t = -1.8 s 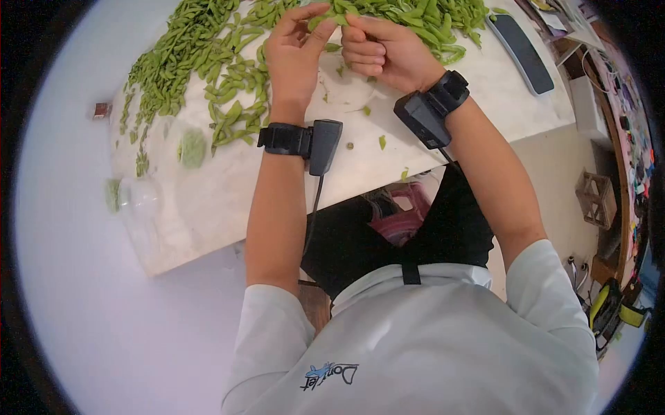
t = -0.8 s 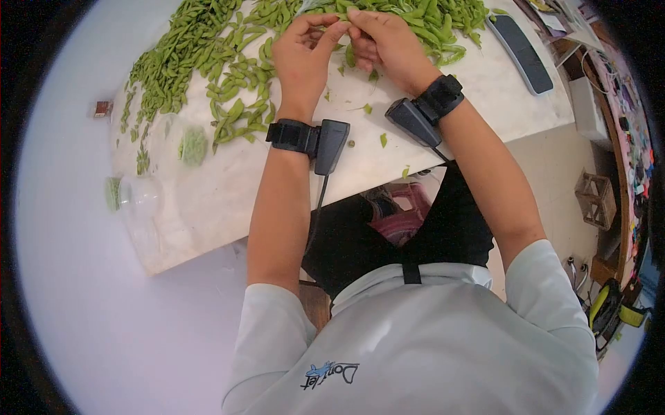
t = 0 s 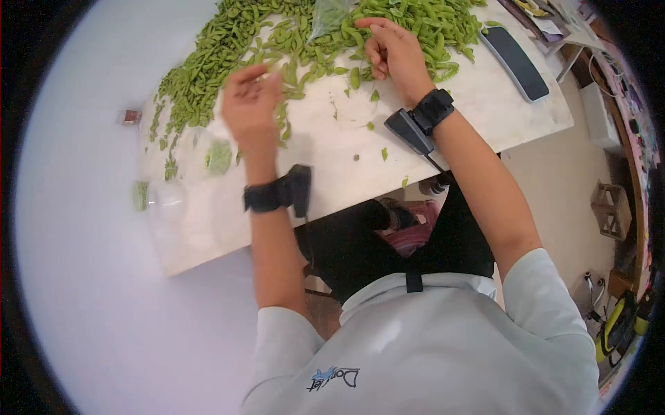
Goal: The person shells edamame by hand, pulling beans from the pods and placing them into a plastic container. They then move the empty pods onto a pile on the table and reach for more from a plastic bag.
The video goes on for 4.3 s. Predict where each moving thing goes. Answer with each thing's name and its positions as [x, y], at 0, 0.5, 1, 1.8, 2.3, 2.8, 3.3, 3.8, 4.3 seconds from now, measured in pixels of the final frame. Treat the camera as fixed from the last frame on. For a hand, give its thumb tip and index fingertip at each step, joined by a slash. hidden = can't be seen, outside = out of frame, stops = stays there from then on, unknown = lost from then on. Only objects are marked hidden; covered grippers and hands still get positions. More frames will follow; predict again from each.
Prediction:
green edamame pod: hidden hidden [273, 97] [321, 72] [323, 48] [325, 65] [339, 54] [332, 58] [328, 62]
left hand: [271, 72]/[263, 68] [194, 136]/[189, 125] [278, 103]/[277, 90] [318, 81]/[310, 67] [320, 51]/[320, 40] [333, 71]/[329, 57] [343, 64]/[342, 60] [332, 65]/[335, 65] [325, 67]/[329, 74]
right hand: [374, 27]/[357, 31] [367, 36]/[365, 54] [359, 35]/[359, 55] [333, 61]/[332, 75] [343, 44]/[348, 71] [334, 55]/[345, 79] [340, 54]/[344, 74] [334, 60]/[342, 76] [330, 69]/[330, 79]

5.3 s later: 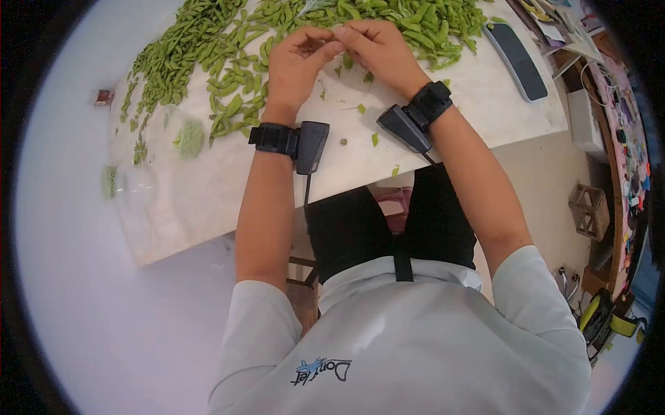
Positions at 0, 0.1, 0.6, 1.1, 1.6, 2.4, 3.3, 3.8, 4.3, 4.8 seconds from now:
green edamame pod: [332, 34] [329, 29] [320, 27] [329, 31] [329, 30] [327, 38] [326, 28] [329, 33] stops
left hand: [335, 45]/[334, 35] [323, 34]/[323, 29] [313, 28]/[322, 21] [323, 35]/[330, 25] [324, 36]/[332, 25] [321, 41]/[331, 29] [320, 32]/[330, 30] stops
right hand: [337, 32]/[344, 53] [338, 31]/[343, 50] [352, 12]/[350, 23] [334, 33]/[338, 47] [335, 32]/[335, 45] [332, 38]/[335, 50] [333, 35]/[332, 47] [333, 38]/[339, 54] [329, 43]/[332, 57] [332, 44]/[332, 55]

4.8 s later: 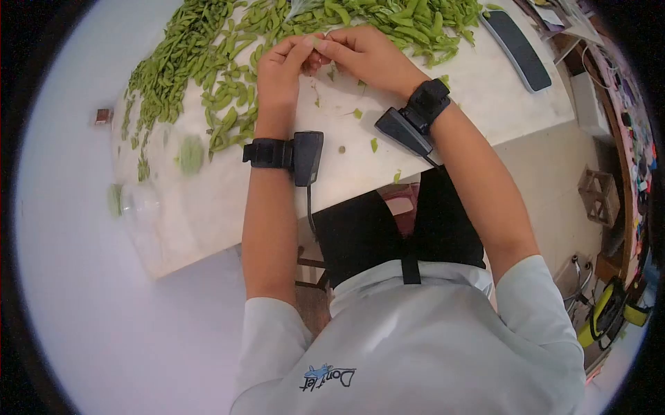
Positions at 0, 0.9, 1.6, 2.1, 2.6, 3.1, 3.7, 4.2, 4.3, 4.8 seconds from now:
right hand: [319, 49]/[322, 60] [322, 48]/[325, 66] [319, 52]/[320, 66] [320, 49]/[329, 67] [319, 50]/[326, 67] [321, 51]/[327, 65] [318, 51]/[329, 64] [320, 56]/[334, 67] [320, 56]/[333, 66] [324, 47]/[334, 61]

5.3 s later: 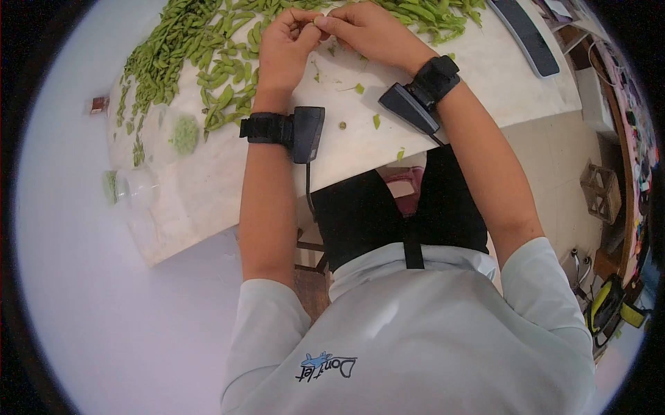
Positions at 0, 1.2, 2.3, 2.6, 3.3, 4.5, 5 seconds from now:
green edamame pod: [317, 20] [326, 17] [328, 18] [330, 16] [330, 14] hidden hidden
left hand: [311, 24]/[315, 20] [321, 23]/[318, 13] [325, 25]/[322, 18] [326, 25]/[325, 19] [329, 22]/[321, 13] [263, 32]/[249, 27] [154, 125]/[156, 120]
right hand: [320, 19]/[335, 36] [326, 7]/[342, 33] [330, 7]/[350, 36] [332, 8]/[351, 36] [337, 4]/[353, 35] outside outside

